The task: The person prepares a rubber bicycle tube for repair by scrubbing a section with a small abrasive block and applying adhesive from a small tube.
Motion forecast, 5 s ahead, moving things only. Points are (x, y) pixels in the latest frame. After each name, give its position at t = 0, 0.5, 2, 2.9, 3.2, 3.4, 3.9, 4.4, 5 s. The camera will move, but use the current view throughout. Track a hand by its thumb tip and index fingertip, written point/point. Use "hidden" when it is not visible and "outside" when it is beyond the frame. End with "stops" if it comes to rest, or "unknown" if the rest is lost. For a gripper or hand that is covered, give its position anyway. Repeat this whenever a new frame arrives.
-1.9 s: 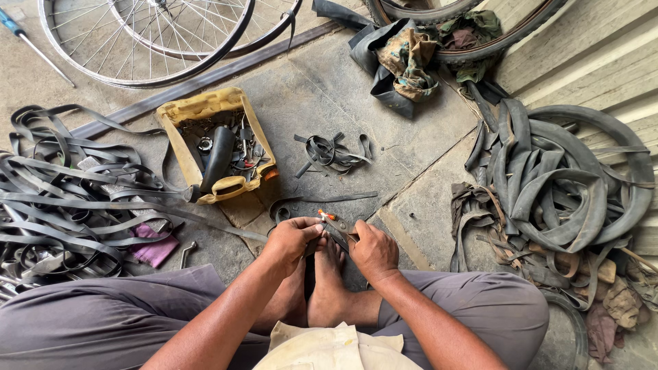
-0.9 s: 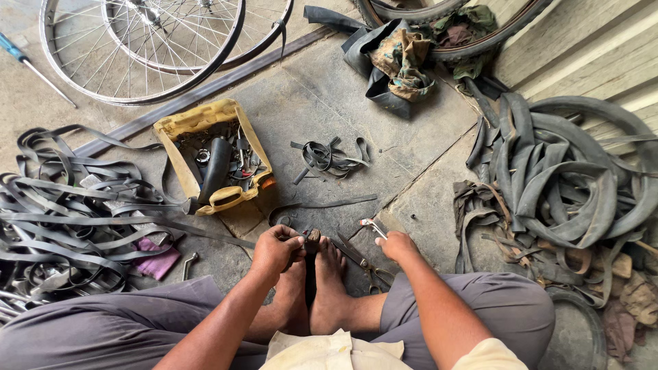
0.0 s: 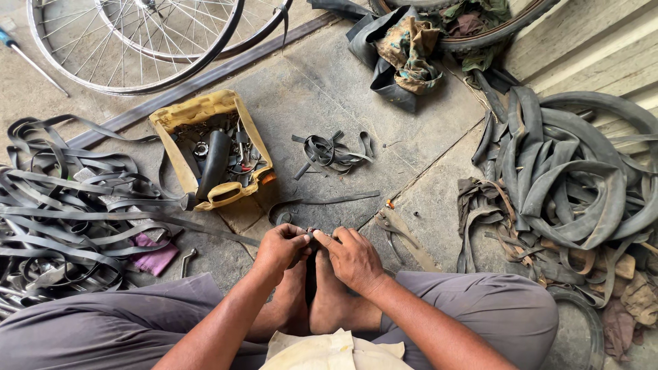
long black rubber strip: (245, 239) (242, 242) (243, 238) (241, 242) (241, 240) (242, 241) (242, 241) (240, 239) (207, 232)
short black rubber strip: (291, 201) (291, 203) (292, 199) (291, 204) (292, 202) (293, 202) (293, 203) (292, 201) (303, 206)
left hand: (308, 237)/(305, 236) (307, 236)/(306, 236) (303, 240)/(301, 238) (304, 237)/(303, 237) (304, 240)/(302, 238) (304, 239)/(301, 238) (306, 238)/(304, 238) (304, 239)/(302, 238) (281, 218)/(280, 213)
right hand: (329, 249)/(316, 231) (331, 246)/(313, 228) (338, 239)/(323, 222) (333, 244)/(320, 224) (334, 244)/(319, 222) (339, 240)/(326, 216) (327, 251)/(313, 229) (334, 245)/(315, 225) (362, 230)/(362, 205)

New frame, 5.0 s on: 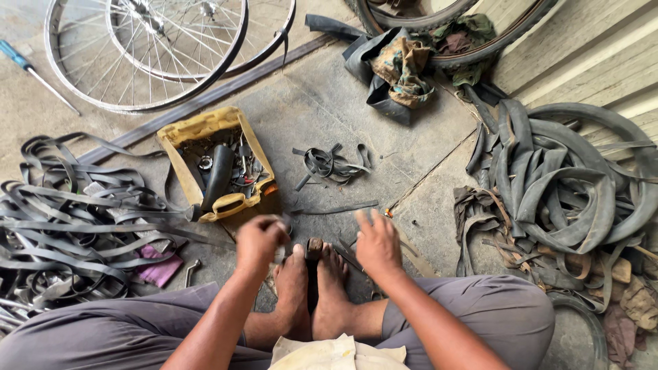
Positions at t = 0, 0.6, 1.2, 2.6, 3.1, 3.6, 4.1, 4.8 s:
long black rubber strip: (211, 241) (274, 189) (283, 196) (280, 199) (270, 193) stops
short black rubber strip: (303, 213) (319, 219) (312, 224) (306, 226) stops
left hand: (282, 225)/(281, 220) (276, 196)/(274, 186) (284, 204)/(283, 194) (280, 207)/(279, 200) (271, 203)/(270, 194) stops
right hand: (361, 234)/(360, 210) (290, 261)/(293, 221) (285, 269)/(284, 243) (281, 276)/(280, 245) (277, 281)/(273, 243) (271, 309)/(274, 245) (272, 306)/(273, 241) (272, 298)/(273, 249)

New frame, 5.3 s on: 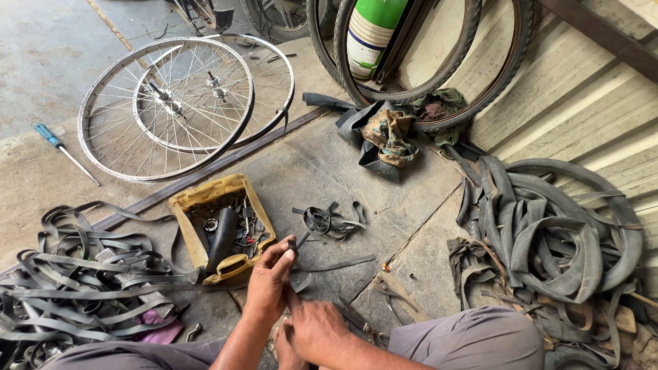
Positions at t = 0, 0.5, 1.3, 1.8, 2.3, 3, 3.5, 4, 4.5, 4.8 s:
long black rubber strip: (291, 247) (296, 243) (236, 287) (238, 286) (240, 290) (242, 286) (235, 294) (227, 304) (228, 288) (217, 311)
short black rubber strip: (314, 270) (318, 268) (313, 269) (326, 258) (335, 263) (350, 269) (380, 308) (383, 318) (342, 266) (328, 267)
left hand: (291, 254)/(290, 246) (292, 253)/(292, 248) (300, 257)/(301, 255) (315, 267)/(313, 263) (322, 270)/(319, 267) (333, 278)/(329, 274) (354, 316)/(341, 308) (356, 319)/(339, 318) (323, 273)/(319, 272) (309, 269)/(317, 263)
right hand: (288, 329)/(292, 283) (316, 303)/(309, 306) (331, 271)/(327, 269) (343, 261)/(336, 272) (332, 273)/(325, 262) (343, 280)/(338, 264) (360, 321)/(364, 303) (376, 324)/(366, 311) (367, 269)/(367, 262) (341, 270)/(339, 263)

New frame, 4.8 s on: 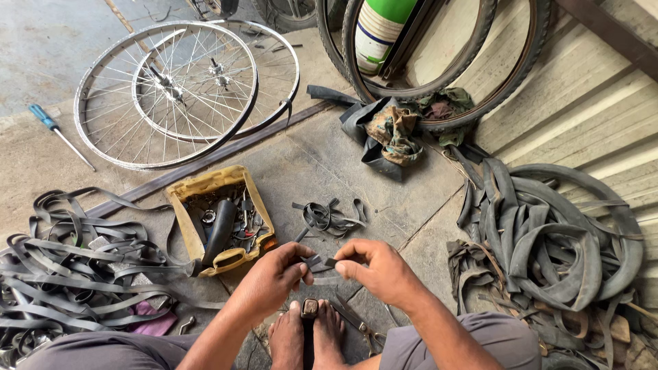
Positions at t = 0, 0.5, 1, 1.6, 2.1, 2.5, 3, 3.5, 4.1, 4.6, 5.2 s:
long black rubber strip: (211, 305) (219, 284) (219, 290) (221, 289) (222, 288) (220, 288) (221, 285) (236, 291) (239, 290) stops
short black rubber strip: (326, 264) (317, 266) (315, 266) (315, 268) (321, 287) (329, 258) (337, 238) (332, 250) stops
brass-handled scissors: (362, 327) (362, 327) (362, 327) (362, 327) (362, 327) (362, 327) (362, 327) (362, 327) (365, 299) (381, 253) (338, 262)
left hand: (307, 265)/(315, 260) (307, 271)/(316, 267) (307, 272)/(317, 267) (306, 275)/(317, 269) (315, 267)/(317, 273) (304, 259)/(302, 267) (299, 257)/(294, 265) (301, 283)/(300, 285) (306, 292)/(305, 287) (308, 299)/(304, 287) (309, 304)/(305, 286)
right hand: (340, 268)/(338, 261) (324, 267)/(329, 264) (323, 268)/(328, 264) (321, 268)/(327, 266) (319, 269)/(324, 264) (339, 267)/(336, 253) (378, 219)/(375, 216) (362, 317)/(366, 307) (357, 311)/(361, 302) (371, 274)/(357, 264) (333, 302)/(333, 288)

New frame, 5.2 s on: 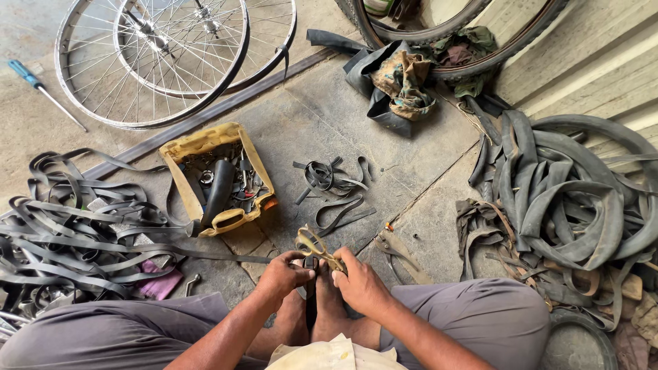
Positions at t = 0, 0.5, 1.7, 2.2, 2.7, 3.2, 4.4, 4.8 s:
brass-handled scissors: (327, 255) (324, 255) (310, 255) (314, 263) (305, 257) (315, 264) (315, 251) (321, 251)
right hand: (334, 271)/(335, 258) (334, 273)/(339, 257) (327, 272)/(332, 265) (329, 278)/(336, 269) (328, 275)/(333, 268) (330, 278)/(337, 271) (333, 271)/(340, 268) (334, 268)/(341, 263)

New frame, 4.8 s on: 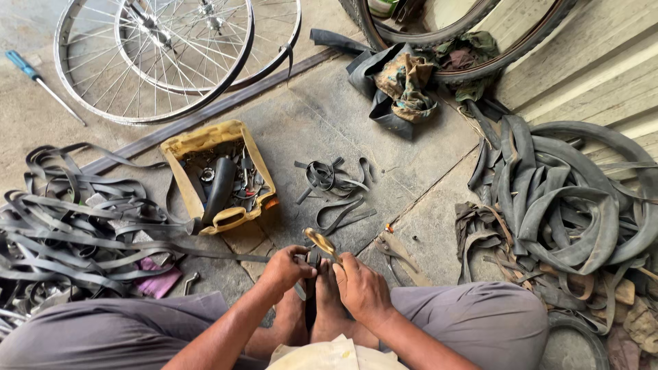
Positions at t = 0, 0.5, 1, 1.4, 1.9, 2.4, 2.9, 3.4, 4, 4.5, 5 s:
long black rubber strip: (244, 257) (243, 260) (243, 259) (245, 258) (244, 261) (244, 258) (244, 261) (218, 257) (298, 245) (279, 225) (192, 216)
short black rubber strip: (332, 216) (332, 219) (332, 219) (332, 218) (331, 220) (332, 217) (331, 219) (333, 219) (331, 220) (406, 245) (403, 262)
brass-handled scissors: (329, 251) (322, 261) (321, 255) (323, 259) (322, 263) (327, 255) (325, 257) (360, 289) (367, 291) stops
left hand: (313, 272)/(310, 253) (315, 271)/(311, 256) (315, 269)/(312, 256) (316, 272)/(313, 258) (315, 269)/(313, 257) (314, 272)/(313, 256) (314, 275)/(311, 256) (299, 240)/(299, 243) (278, 244)/(270, 244) (138, 221)/(136, 227) (102, 218)/(76, 200)
right hand: (335, 268)/(341, 264) (333, 276)/(341, 268) (332, 274)/(339, 271) (332, 275)/(340, 270) (334, 278)/(342, 272) (335, 271)/(341, 266) (336, 278)/(344, 268) (378, 295)/(378, 291) (325, 247)/(334, 251) (414, 232)/(418, 239) (390, 236)/(385, 237)

